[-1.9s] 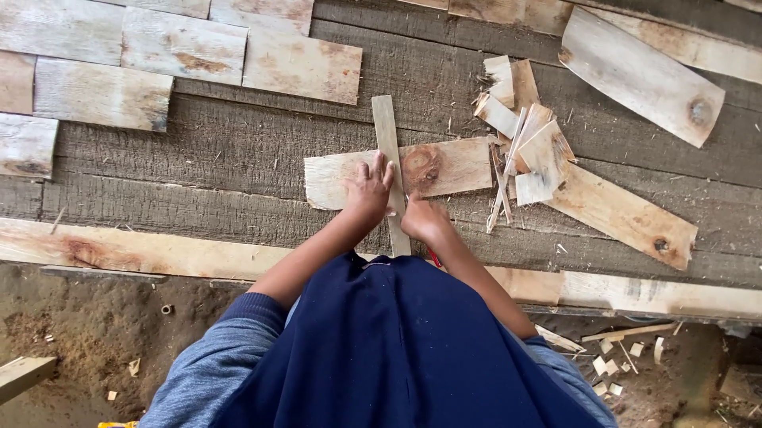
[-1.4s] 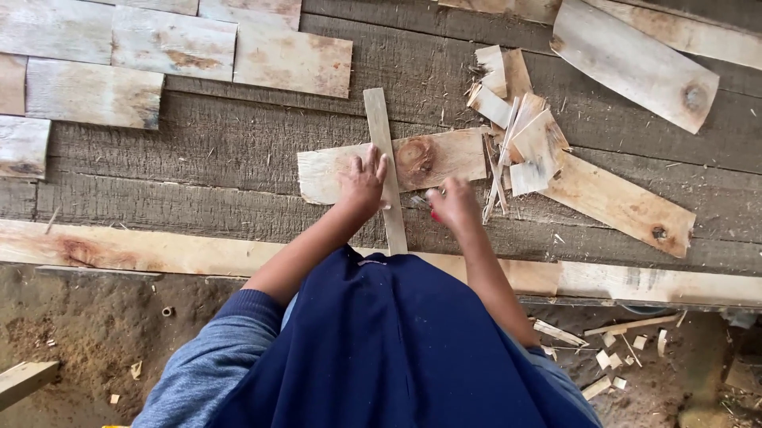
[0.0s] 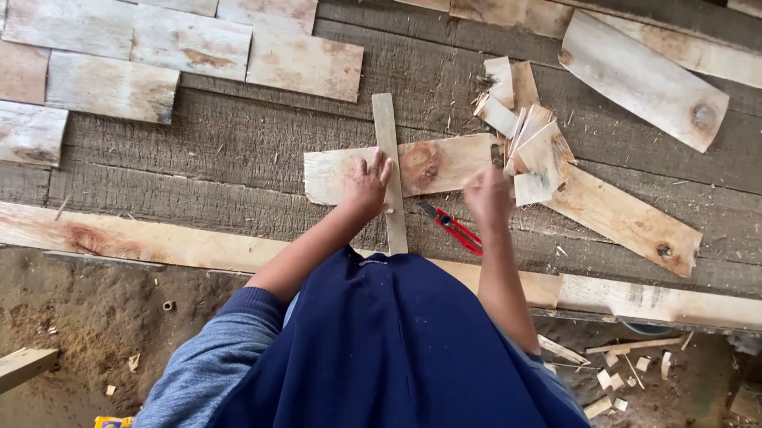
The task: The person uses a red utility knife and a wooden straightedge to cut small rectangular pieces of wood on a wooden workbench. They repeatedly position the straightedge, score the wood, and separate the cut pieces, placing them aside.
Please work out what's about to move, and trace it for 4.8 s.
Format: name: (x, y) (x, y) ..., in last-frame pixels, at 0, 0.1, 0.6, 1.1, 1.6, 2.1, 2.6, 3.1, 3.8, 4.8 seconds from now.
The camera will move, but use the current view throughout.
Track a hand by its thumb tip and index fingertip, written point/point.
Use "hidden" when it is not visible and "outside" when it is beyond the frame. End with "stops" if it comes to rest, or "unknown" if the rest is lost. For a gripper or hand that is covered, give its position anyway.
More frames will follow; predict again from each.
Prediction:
red utility knife: (454, 228) (443, 214) (425, 179) (405, 163) (409, 203) (407, 164) (407, 172) (406, 197) (414, 212) (414, 212)
veneer piece with reddish knot: (446, 164) (446, 164) (446, 164) (446, 164) (446, 164) (446, 164) (446, 164) (446, 164) (469, 155) (251, 119)
left hand: (388, 207)/(390, 161) (389, 209)/(389, 161) (388, 209)/(388, 162) (388, 209)/(388, 162) (386, 207)/(388, 164) (388, 209)/(389, 163) (387, 207)/(389, 161) (390, 207)/(389, 162) (387, 207)/(396, 170) (182, 160)/(163, 123)
right hand: (470, 186)/(474, 190) (439, 231)/(447, 214) (414, 189)/(422, 177) (389, 169)/(409, 154) (408, 218)/(414, 201) (398, 179)/(410, 165) (398, 174)/(408, 164) (402, 214)/(410, 200) (511, 149)/(509, 146) (300, 125)/(303, 122)

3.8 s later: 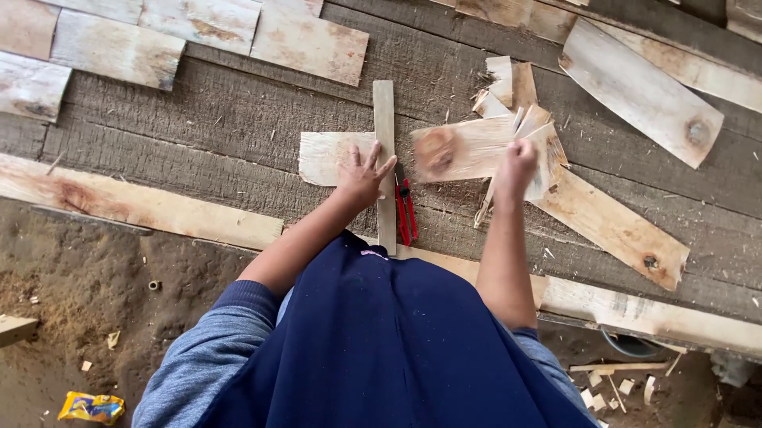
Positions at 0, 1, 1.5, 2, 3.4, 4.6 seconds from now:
wooden straightedge: (386, 168) (407, 163) stops
veneer piece with reddish knot: (464, 150) (256, 98) (228, 74) stops
left hand: (380, 196)/(393, 161) (183, 129)/(168, 91) (167, 55)/(170, 32) (184, 53)/(186, 36) (246, 110)/(242, 74) (245, 108)/(240, 73)
right hand: (506, 147)/(504, 145) (302, 108)/(306, 106) (276, 90)/(284, 87) (270, 84)/(280, 78) (279, 90)/(285, 80) (276, 88)/(283, 78)

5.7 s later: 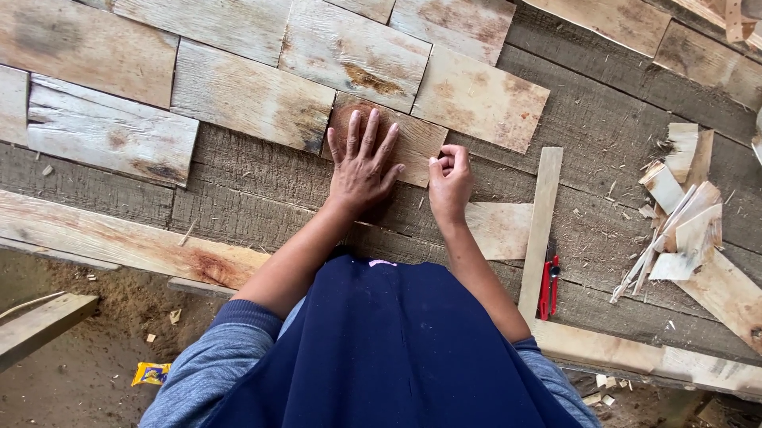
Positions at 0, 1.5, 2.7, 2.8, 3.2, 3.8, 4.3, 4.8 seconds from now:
wooden straightedge: (541, 235) (541, 235) (541, 235) (541, 235) (541, 235) (558, 232) (565, 228) (534, 218)
pale plain veneer piece: (495, 231) (495, 231) (507, 243) (507, 245) (519, 263) (495, 243) (513, 237) (531, 236)
left hand: (403, 168)/(397, 127) (423, 218)/(439, 199) (475, 241)/(463, 218) (476, 245)/(469, 225) (499, 252)/(529, 233) (505, 226)/(514, 216) (523, 226)/(538, 210) (548, 245)/(556, 220)
right hand: (433, 161)/(442, 149) (450, 204)/(458, 197) (556, 263)/(557, 252) (552, 258)/(557, 250) (589, 307)/(575, 289) (567, 281)/(572, 276) (577, 283)/(596, 267) (553, 280)/(573, 256)

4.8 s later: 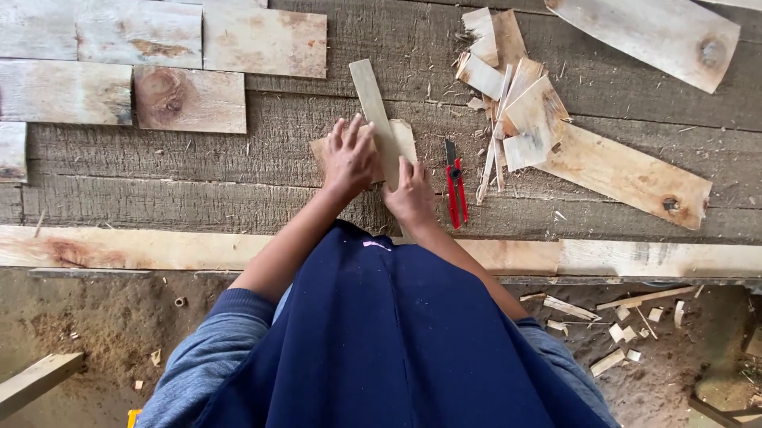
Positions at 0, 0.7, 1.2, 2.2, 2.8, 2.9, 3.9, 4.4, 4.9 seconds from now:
red utility knife: (455, 185) (452, 172) (410, 179) (400, 177) (396, 177) (396, 177) (435, 164) (404, 168) (404, 169)
left hand: (373, 153)/(372, 127) (391, 176)/(380, 131) (392, 179)/(380, 130) (382, 178)/(381, 132) (337, 144)/(355, 132) (359, 158)/(376, 142) (377, 183)/(378, 140) (351, 154)/(377, 139) (309, 142)/(317, 118)
right hand: (388, 186)/(403, 158) (445, 187)/(458, 168) (398, 193)/(409, 176) (389, 196)/(394, 166) (377, 198)/(390, 165) (379, 199)/(390, 166) (418, 175)/(427, 165) (391, 190)/(395, 161) (392, 190)/(395, 161)

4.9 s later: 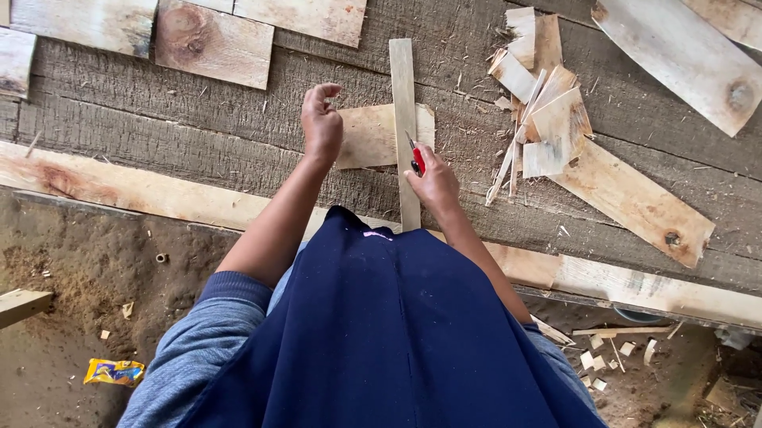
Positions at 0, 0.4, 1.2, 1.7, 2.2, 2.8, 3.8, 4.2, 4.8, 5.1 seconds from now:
red utility knife: (417, 160) (417, 160) (422, 158) (421, 126) (422, 140) (421, 177) (427, 156) (429, 181) (423, 180) (426, 151)
left hand: (330, 113)/(343, 90) (390, 167)/(399, 129) (398, 171)/(400, 129) (398, 171)/(403, 127) (399, 169)/(403, 125) (402, 171)/(404, 123) (398, 166)/(402, 120) (398, 166)/(402, 119) (403, 169)/(401, 120) (398, 165)/(402, 120)
right hand: (405, 177)/(414, 148) (406, 176)/(415, 147) (409, 171)/(419, 146) (406, 137)/(424, 129) (411, 143)/(427, 133) (412, 192)/(428, 185) (404, 130)/(419, 121) (412, 155)/(424, 147) (411, 190)/(424, 185) (418, 146)/(427, 145)

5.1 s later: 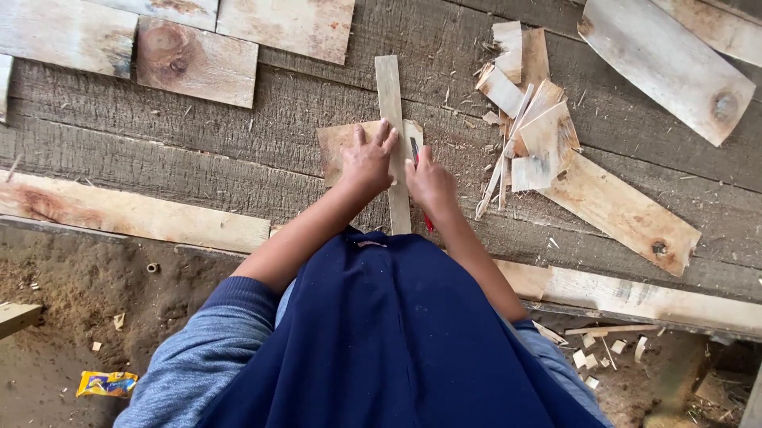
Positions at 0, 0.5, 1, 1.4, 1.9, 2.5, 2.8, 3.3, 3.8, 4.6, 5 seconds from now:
red utility knife: (418, 169) (417, 183) (418, 204) (413, 186) (418, 200) (419, 178) (423, 194) (412, 187) (414, 189) (410, 138) (420, 181)
right hand: (409, 164)/(419, 162) (397, 150)/(410, 142) (402, 181)/(414, 174) (404, 196)/(419, 188) (409, 211)/(422, 207) (399, 142)/(412, 136) (401, 160)/(415, 151) (402, 193)/(416, 187) (410, 203)/(418, 200) (398, 147)/(411, 141) (397, 144)/(410, 135)

